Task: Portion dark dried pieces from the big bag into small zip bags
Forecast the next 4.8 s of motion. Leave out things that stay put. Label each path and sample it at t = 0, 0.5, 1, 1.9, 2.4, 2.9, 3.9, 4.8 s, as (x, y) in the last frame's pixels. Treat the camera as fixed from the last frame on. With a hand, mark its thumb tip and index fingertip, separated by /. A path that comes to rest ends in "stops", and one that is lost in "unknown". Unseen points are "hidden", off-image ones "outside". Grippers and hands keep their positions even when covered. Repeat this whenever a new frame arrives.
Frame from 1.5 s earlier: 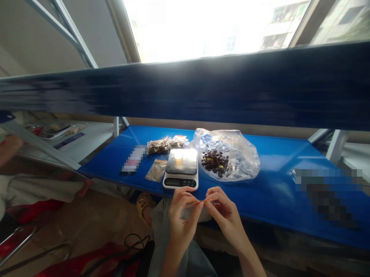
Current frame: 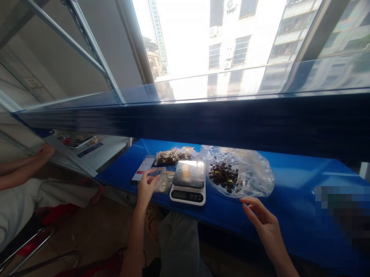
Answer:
small clear zip bag for dark pieces: (164, 158) (164, 158) (168, 159) (216, 213) (229, 233) (215, 235) (215, 246) (219, 221)
left hand: (159, 175)/(154, 170) (165, 176)/(162, 169) (168, 154)/(167, 152) (191, 201)/(194, 199) (203, 215)/(200, 211) (219, 251)/(216, 255) (216, 250)/(215, 269) (217, 227)/(224, 238)
right hand: (243, 204)/(240, 202) (239, 202)/(237, 200) (235, 203)/(233, 205) (236, 215)/(226, 210) (236, 234)/(233, 233) (225, 258)/(223, 247) (217, 265)/(219, 255) (223, 234)/(217, 226)

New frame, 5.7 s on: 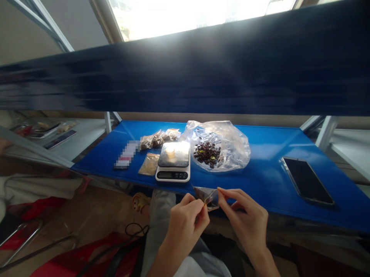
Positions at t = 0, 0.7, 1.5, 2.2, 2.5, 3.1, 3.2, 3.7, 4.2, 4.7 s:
small clear zip bag for dark pieces: (208, 198) (202, 204) (208, 143) (209, 142) (211, 143) stops
left hand: (201, 206)/(201, 221) (196, 198)/(196, 216) (208, 149)/(205, 142) (204, 139)/(207, 139) (205, 139)/(207, 139) (207, 141)/(208, 138) (206, 141)/(207, 139) (204, 141)/(206, 141) (207, 142)/(209, 142) (208, 143)/(206, 139)
right hand: (218, 195)/(214, 193) (214, 194)/(203, 183) (211, 142)/(214, 134) (214, 140)/(214, 140) (216, 139)/(216, 140) (219, 136)/(217, 138) (219, 136)/(217, 138) (216, 138)/(215, 140) (218, 139)/(217, 140) (219, 137)/(219, 139)

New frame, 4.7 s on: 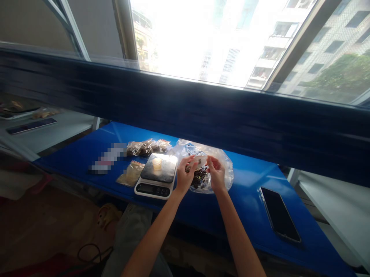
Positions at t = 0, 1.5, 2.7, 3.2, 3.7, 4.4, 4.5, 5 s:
small clear zip bag for dark pieces: (200, 162) (198, 162) (199, 160) (198, 161) (199, 164) (194, 160) stops
left hand: (196, 162)/(195, 158) (192, 161)/(195, 160) (192, 162)/(191, 158) (192, 161)/(193, 161) (193, 162)/(195, 163) (187, 160)/(195, 160) (185, 159)/(195, 159) (194, 161)/(200, 167)
right hand: (207, 158)/(206, 159) (202, 160)/(201, 159) (209, 158)/(207, 158) (206, 159)/(205, 159) (207, 159)/(204, 158) (205, 162)/(202, 167) (201, 165)/(199, 170) (197, 167)/(194, 159)

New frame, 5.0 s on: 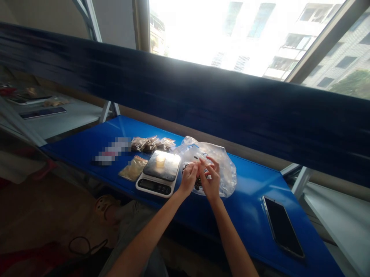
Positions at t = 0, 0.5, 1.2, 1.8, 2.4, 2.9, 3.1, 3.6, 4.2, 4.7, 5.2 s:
small clear zip bag for dark pieces: (197, 161) (195, 162) (193, 160) (195, 159) (195, 161) (194, 160) (195, 160) (195, 213) (196, 249) outside outside
left hand: (199, 162)/(204, 169) (195, 160)/(199, 157) (195, 159)/(202, 160) (192, 163)/(198, 157) (191, 163)/(194, 172) (190, 162)/(193, 171) (192, 161)/(194, 173) (174, 208)/(179, 216) (176, 241)/(180, 255) outside (188, 276)/outside
right hand: (201, 168)/(199, 160) (200, 168)/(197, 159) (200, 168)/(199, 160) (211, 163)/(209, 163) (222, 167)/(213, 169) (214, 172)/(206, 171) (214, 172)/(207, 171) (192, 212)/(193, 215) (211, 230)/(209, 236) (241, 270)/(240, 274) (227, 273)/(224, 270)

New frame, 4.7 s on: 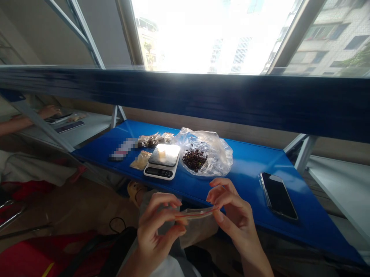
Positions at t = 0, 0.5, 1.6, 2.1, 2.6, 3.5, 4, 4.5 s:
small clear zip bag for dark pieces: (195, 220) (189, 216) (176, 194) (162, 192) (134, 199) (131, 195) (143, 181) (140, 176)
left hand: (181, 217)/(184, 220) (174, 214)/(176, 218) (166, 187)/(162, 199) (160, 188)/(159, 188) (124, 197)/(125, 200) (124, 187)/(128, 189) (137, 167)/(144, 171) (129, 160)/(137, 162)
right hand: (211, 208)/(212, 212) (203, 212)/(203, 213) (179, 185)/(179, 189) (159, 192)/(165, 190) (129, 193)/(133, 199) (126, 188)/(130, 192) (144, 172)/(145, 177) (145, 165)/(145, 171)

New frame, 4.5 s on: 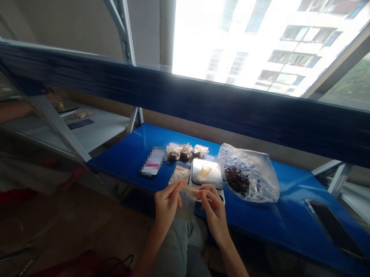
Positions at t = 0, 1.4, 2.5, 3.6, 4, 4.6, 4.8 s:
small clear zip bag for dark pieces: (188, 202) (181, 178) stops
small clear zip bag for dark pieces: (172, 153) (172, 154) (196, 258) outside (207, 261) (195, 212) (183, 206)
left hand: (178, 183)/(183, 183) (174, 158)/(180, 154) (176, 234)/(179, 224) outside (205, 245)/(203, 264) (195, 196)/(193, 212) (186, 189)/(186, 202)
right hand: (203, 193)/(198, 198) (256, 191)/(248, 191) (216, 261)/(207, 253) outside (204, 257)/(201, 250) (194, 209)/(191, 204) (187, 203)/(185, 200)

